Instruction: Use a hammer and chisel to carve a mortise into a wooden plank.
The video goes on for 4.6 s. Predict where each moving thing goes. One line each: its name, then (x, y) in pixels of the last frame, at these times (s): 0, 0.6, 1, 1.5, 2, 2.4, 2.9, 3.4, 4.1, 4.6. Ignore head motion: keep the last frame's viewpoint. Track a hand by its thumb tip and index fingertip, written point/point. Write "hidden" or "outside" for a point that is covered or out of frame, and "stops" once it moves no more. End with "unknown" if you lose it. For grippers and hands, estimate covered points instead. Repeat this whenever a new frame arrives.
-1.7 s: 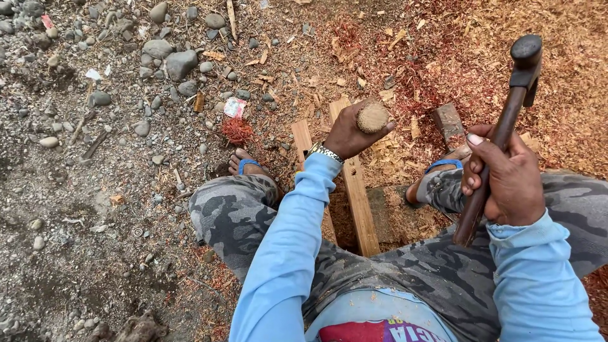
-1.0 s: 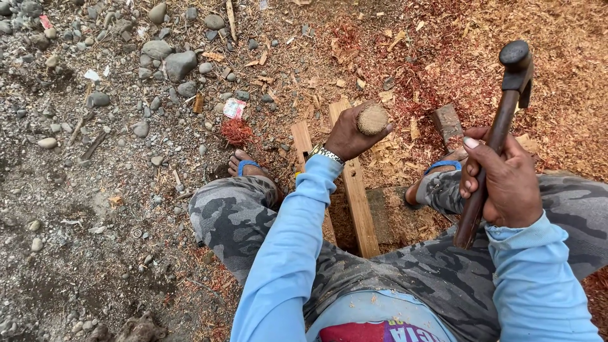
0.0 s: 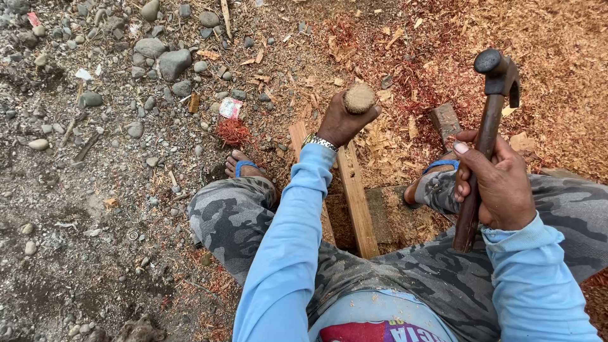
claw hammer with dark wooden handle: (487, 132) (486, 131) (486, 131) (462, 130) (399, 135) (412, 136) (409, 138) (390, 140) (422, 126) (422, 128)
chisel with round wooden handle: (358, 101) (362, 105) (364, 108) (364, 112) (355, 109) (356, 110) (355, 114) (356, 110) (358, 104) (361, 105)
left hand: (381, 109)/(371, 103) (386, 115)/(375, 104) (385, 117)/(375, 104) (384, 121)/(375, 110) (376, 131)/(373, 114) (378, 130)/(374, 117) (369, 128)/(364, 110) (374, 131)/(373, 118) (384, 119)/(375, 103) (386, 120)/(377, 104)
right hand: (457, 149)/(459, 137) (458, 149)/(458, 136) (458, 148)/(458, 137) (430, 153)/(439, 133) (401, 159)/(411, 120) (405, 157)/(416, 119) (406, 157)/(420, 117) (400, 169)/(402, 123) (422, 148)/(433, 105) (419, 148)/(429, 105)

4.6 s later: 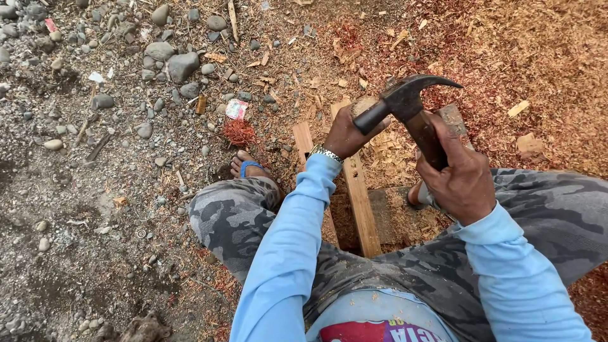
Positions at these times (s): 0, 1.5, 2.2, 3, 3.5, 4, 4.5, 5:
claw hammer with dark wooden handle: (424, 133) (405, 146) (399, 150) (411, 144) (426, 136) (428, 138) (424, 141) (416, 150)
chisel with round wooden handle: (364, 108) hidden hidden hidden (368, 107) (367, 111) (371, 128) (364, 137)
left hand: (389, 124)/(380, 107) (383, 143)/(381, 126) (372, 136)/(372, 125) (393, 132)/(392, 123) (392, 126)/(386, 107) (392, 129)/(379, 119) (394, 141)/(384, 130) (389, 150)/(383, 136)
right hand: (421, 153)/(431, 110) (416, 170)/(417, 127) (418, 169)/(418, 125) (413, 164)/(418, 123) (428, 155)/(435, 116) (424, 157)/(436, 116) (425, 159)/(430, 119) (423, 168)/(429, 126)

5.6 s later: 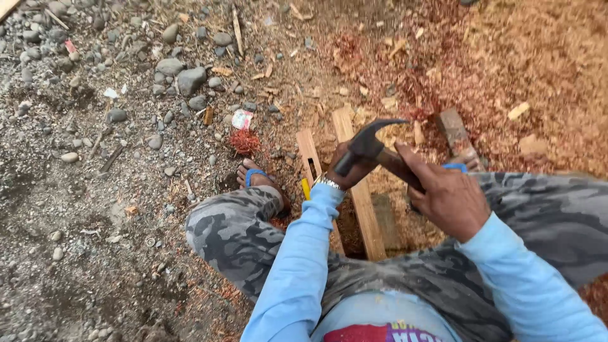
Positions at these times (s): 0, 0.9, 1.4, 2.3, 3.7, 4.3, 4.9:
claw hammer with dark wooden handle: (392, 162) (423, 152) (421, 156) (420, 157) (396, 168) (395, 168) (402, 159)
chisel with round wooden handle: (377, 151) (403, 164) (362, 128) (365, 141) hidden hidden (334, 97)
left hand: (382, 160)/(380, 145) (410, 166)/(405, 143) (380, 138)/(377, 128) (387, 154)/(375, 141) (382, 166)/(381, 154) (379, 160)/(378, 146) (359, 103)/(347, 101)
right hand: (409, 187)/(403, 142) (422, 170)/(426, 133) (413, 176)/(421, 136) (416, 175)/(421, 135) (412, 194)/(408, 150) (413, 197)/(405, 149) (412, 183)/(414, 142)

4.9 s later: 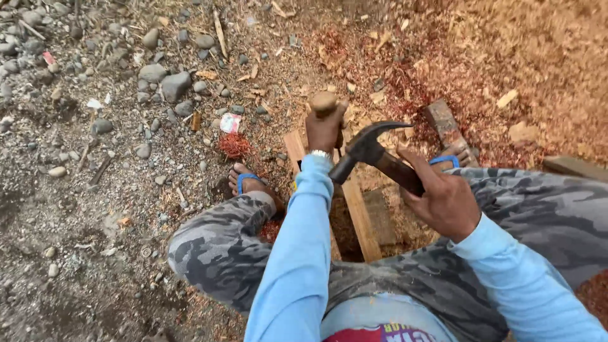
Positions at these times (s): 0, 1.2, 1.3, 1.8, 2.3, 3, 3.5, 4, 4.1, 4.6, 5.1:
claw hammer with dark wooden handle: (391, 167) (425, 151) (426, 152) (430, 159) (410, 170) (377, 176) (370, 165) (381, 151) (406, 135) (464, 112) (519, 131)
chisel with round wooden handle: (324, 105) (357, 143) (357, 145) (365, 148) (353, 147) hidden hidden (345, 152) (343, 149) (329, 108) (363, 168)
left hand: (349, 110)/(337, 108) (380, 154)/(375, 134) (380, 155)/(374, 137) (384, 160)/(379, 141) (363, 155)/(361, 138) (366, 165)/(365, 146) (360, 153)/(357, 142) (362, 152)/(353, 135) (361, 149)/(345, 136) (349, 112)/(334, 98) (373, 175)/(369, 156)
right hand: (403, 191)/(403, 150) (410, 170)/(429, 152) (410, 169)/(427, 151) (411, 177)/(423, 160) (411, 186)/(416, 158) (399, 199)/(406, 180) (386, 192)/(396, 174) (379, 182)/(394, 166) (394, 171)/(414, 155) (451, 125)/(435, 112) (503, 141)/(500, 104)

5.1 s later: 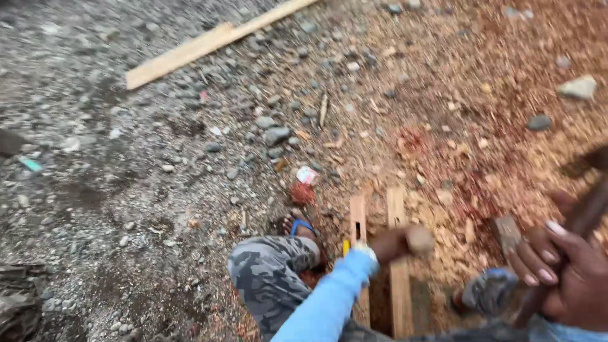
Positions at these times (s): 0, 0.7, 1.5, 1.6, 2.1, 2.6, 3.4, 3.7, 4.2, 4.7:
claw hammer with dark wooden handle: (579, 223) (553, 213) (523, 216) (519, 216) (450, 224) (445, 217) (426, 221) (424, 220) (512, 202) (565, 207)
chisel with round wooden handle: (418, 241) (412, 199) (410, 203) (411, 202) (409, 203) (409, 197) hidden hidden (404, 306) (408, 214)
left hand: (427, 250)/(426, 233) (435, 211)/(432, 199) (431, 211)/(420, 205) (430, 212)/(421, 203) (421, 209)/(415, 202) (421, 201)/(419, 183) (412, 195)/(414, 189) (405, 195)/(404, 186) (417, 302)/(417, 292) (429, 224)/(418, 216)
right hand: (564, 229)/(562, 197) (513, 235)/(518, 211) (487, 240)/(501, 209) (483, 241)/(499, 211) (442, 251)/(455, 217) (434, 247)/(454, 207) (437, 252)/(444, 215) (434, 240)/(445, 205) (485, 231)/(506, 205) (517, 236)/(546, 214)

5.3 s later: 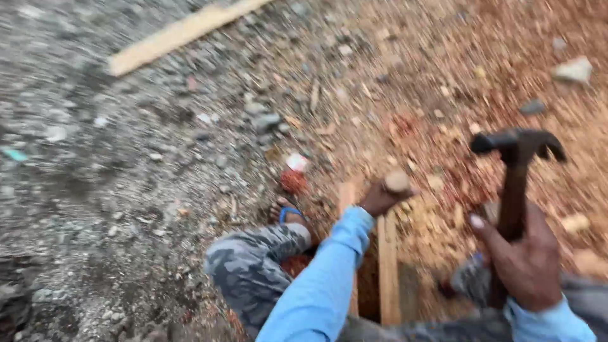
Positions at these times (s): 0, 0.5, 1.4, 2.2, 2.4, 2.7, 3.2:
claw hammer with dark wooden handle: (513, 198) (515, 201) (482, 204) (447, 214) (425, 214) (479, 232) (440, 226)
chisel with round wooden handle: (396, 182) (404, 186) (413, 193) (400, 195) (399, 196) (399, 198) (397, 200)
left hand: (414, 193)/(408, 188) (425, 197)/(415, 193) (429, 203)/(426, 189) (418, 209)/(415, 196) (415, 203)/(416, 187) (416, 205)/(410, 193) (413, 208)/(408, 194)
right hand: (477, 222)/(498, 208) (479, 223)/(509, 193) (463, 227)/(488, 189) (446, 242)/(457, 201) (445, 244)/(443, 205) (440, 239)/(451, 203) (438, 244)/(446, 211)

